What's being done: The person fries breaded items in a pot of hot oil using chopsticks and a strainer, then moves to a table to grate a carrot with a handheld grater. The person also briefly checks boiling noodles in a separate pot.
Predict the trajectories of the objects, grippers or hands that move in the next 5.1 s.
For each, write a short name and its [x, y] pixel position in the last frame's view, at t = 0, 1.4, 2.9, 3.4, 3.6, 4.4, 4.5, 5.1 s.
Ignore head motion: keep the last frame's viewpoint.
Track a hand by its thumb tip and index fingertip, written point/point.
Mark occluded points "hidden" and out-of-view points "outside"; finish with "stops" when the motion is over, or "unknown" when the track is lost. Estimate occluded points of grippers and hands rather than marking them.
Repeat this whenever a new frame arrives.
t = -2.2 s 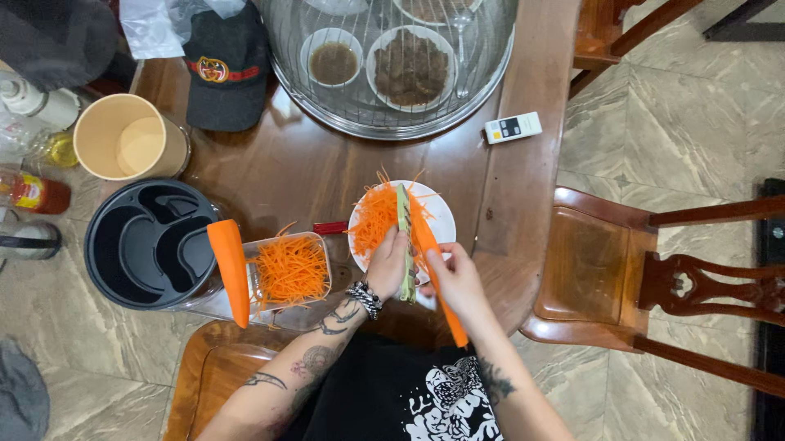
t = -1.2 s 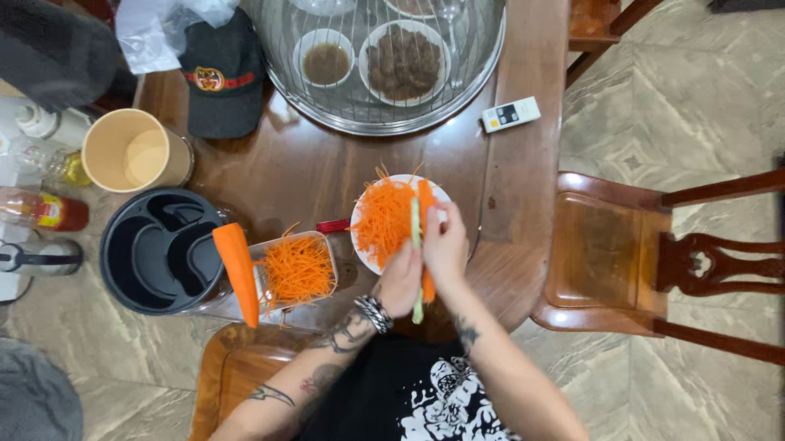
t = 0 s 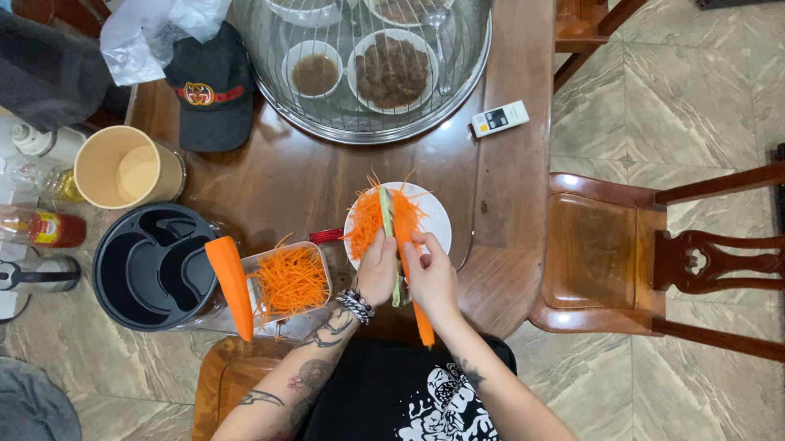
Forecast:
green handheld grater: [391, 245] [395, 243] [394, 258] [398, 243] [395, 239] [393, 246] [396, 252] [390, 261]
thin partly grated carrot: [413, 269] [418, 271] [444, 254] [426, 275] [417, 273] [404, 257] [407, 251] [433, 238]
left hand: [389, 237]/[398, 226] [394, 238]/[400, 232] [392, 251]/[399, 243] [395, 234]/[403, 227] [394, 234]/[401, 227] [395, 243]/[401, 235] [399, 248]/[404, 246] [391, 255]/[401, 253]
right hand: [407, 248]/[410, 241] [411, 249]/[416, 243] [436, 227]/[435, 226] [413, 255]/[418, 241] [407, 248]/[413, 235] [405, 219]/[408, 211] [409, 212]/[411, 207] [440, 200]/[439, 191]

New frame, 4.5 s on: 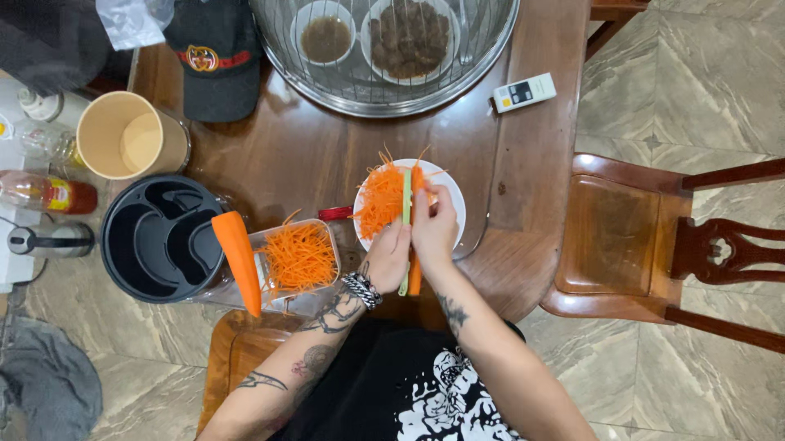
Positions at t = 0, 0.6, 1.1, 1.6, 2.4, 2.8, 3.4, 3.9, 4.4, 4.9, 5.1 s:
green handheld grater: [406, 232] [400, 240] [406, 219] [406, 227] [401, 223] [395, 212] [396, 218] [416, 243] [405, 219] [403, 209] [405, 209]
thin partly grated carrot: [417, 230] [445, 218] [428, 254] [420, 233] [443, 245] [418, 255] [408, 226] [436, 192] [439, 246] [433, 251] [430, 248]
left hand: [409, 228]/[414, 225] [401, 234]/[411, 232] [402, 211]/[411, 204] [402, 219]/[412, 208] [398, 217]/[408, 212] [393, 204]/[405, 196] [396, 211]/[403, 201] [416, 239]/[425, 243] [403, 211]/[407, 196] [401, 200]/[412, 190] [402, 204]/[411, 192]
right hand: [421, 190]/[423, 185] [453, 179]/[453, 169] [420, 233]/[422, 220] [416, 199]/[419, 188] [434, 209]/[434, 200] [412, 224]/[414, 213] [409, 189]/[411, 180] [446, 154]/[447, 148] [425, 218]/[425, 206] stops

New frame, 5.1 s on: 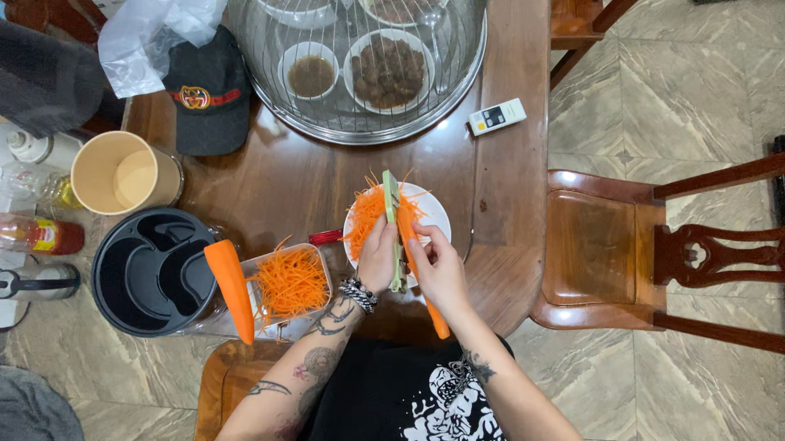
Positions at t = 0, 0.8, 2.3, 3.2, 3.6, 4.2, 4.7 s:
green handheld grater: [394, 230] [414, 263] [406, 248] [401, 239] [408, 241] [402, 238] [415, 262]
thin partly grated carrot: [421, 267] [429, 216] [418, 246] [431, 277] [424, 263] [416, 258] [426, 231]
left hand: [391, 225]/[399, 214] [411, 262]/[419, 248] [405, 242]/[410, 236] [396, 229]/[404, 220] [406, 234]/[413, 223] [403, 233]/[407, 224] [416, 260]/[422, 261]
right hand: [411, 242]/[412, 228] [435, 181]/[434, 173] [416, 211]/[420, 204] [419, 247]/[422, 239] [419, 225]/[421, 218] [414, 216]/[416, 213] [431, 189]/[432, 189]

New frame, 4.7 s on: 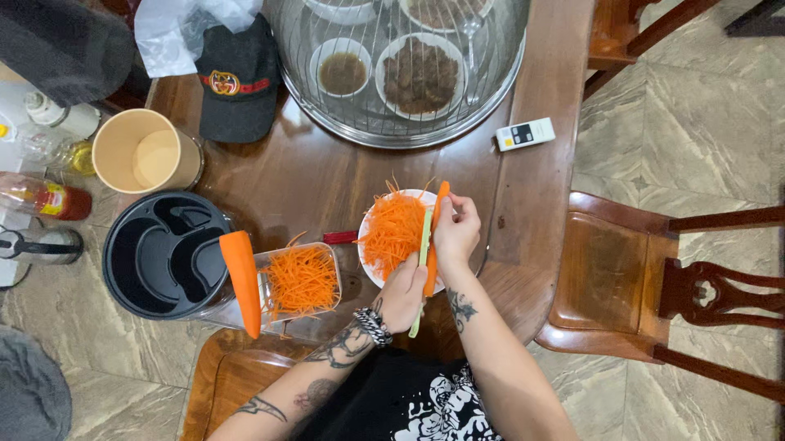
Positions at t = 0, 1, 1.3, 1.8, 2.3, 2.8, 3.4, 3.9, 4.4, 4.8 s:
green handheld grater: [422, 269] [412, 242] [414, 244] [413, 251] [420, 276] [408, 260] [409, 245] [421, 258] [426, 274] [414, 248]
thin partly grated carrot: [435, 239] [439, 284] [431, 276] [426, 270] [436, 231] [444, 268] [440, 282] [435, 258] [458, 228] [442, 290]
left hand: [423, 268]/[429, 269] [410, 231]/[420, 226] [411, 234]/[419, 230] [413, 243]/[420, 238] [423, 271]/[426, 271] [407, 251]/[415, 247] [403, 235]/[414, 230] [425, 252]/[428, 253] [427, 264]/[434, 272] [409, 233]/[422, 231]
right hand: [445, 198]/[447, 198] [430, 260]/[436, 244] [427, 246]/[433, 235] [426, 233]/[430, 223] [445, 195]/[447, 187] [432, 244]/[431, 238] [431, 267]/[436, 253] [435, 233]/[439, 227] [465, 202]/[469, 195] [438, 267]/[438, 255]

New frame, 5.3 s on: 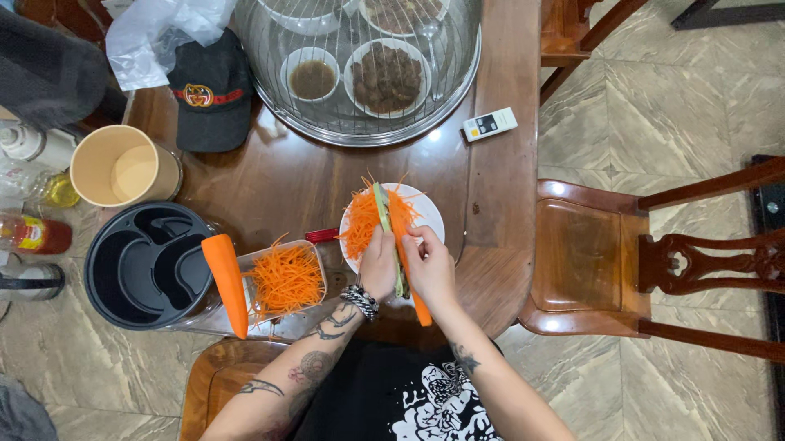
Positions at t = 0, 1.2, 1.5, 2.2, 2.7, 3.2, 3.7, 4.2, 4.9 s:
green handheld grater: [390, 239] [393, 252] [394, 234] [394, 244] [404, 269] [389, 244] [392, 240] [396, 262] [389, 240]
thin partly grated carrot: [410, 261] [433, 230] [423, 269] [404, 246] [410, 215] [428, 253] [408, 258] [401, 227] [427, 270]
left hand: [389, 231]/[398, 228] [387, 243]/[398, 243] [387, 222]/[400, 221] [393, 238]/[398, 230] [405, 263]/[411, 269] [385, 233]/[393, 229] [391, 227]/[398, 223] [396, 252]/[401, 253] [385, 233]/[394, 228]
right hand: [406, 237]/[408, 234] [431, 198]/[432, 193] [418, 247]/[417, 238] [406, 217]/[407, 214] [412, 183]/[414, 181] [424, 222]/[424, 216] [406, 232]/[407, 228] [405, 195]/[406, 197] [419, 239]/[416, 234]

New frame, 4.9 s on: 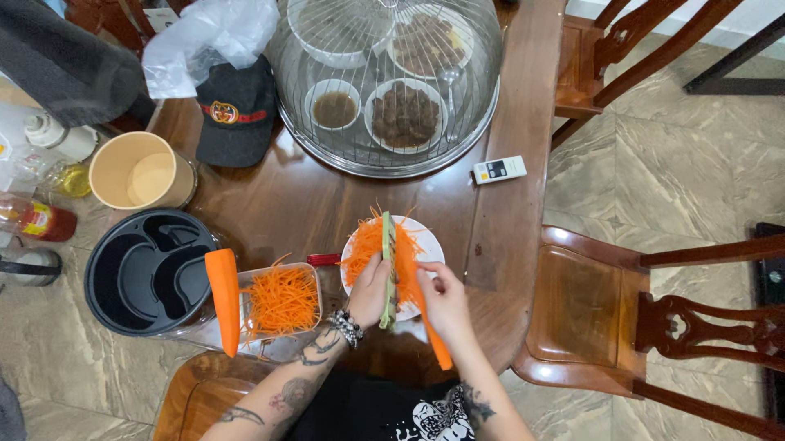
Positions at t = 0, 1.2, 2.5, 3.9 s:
green handheld grater: [389, 269] [395, 275] [396, 261] [399, 293]
thin partly grated carrot: [423, 304] [405, 266] [419, 303] [446, 233]
left hand: [386, 262]/[395, 258] [398, 270]/[405, 264] [392, 247]/[404, 242] [399, 287]/[408, 280]
right hand: [419, 272]/[416, 266] [410, 233]/[411, 231] [411, 283]/[416, 274] [460, 200]/[457, 202]

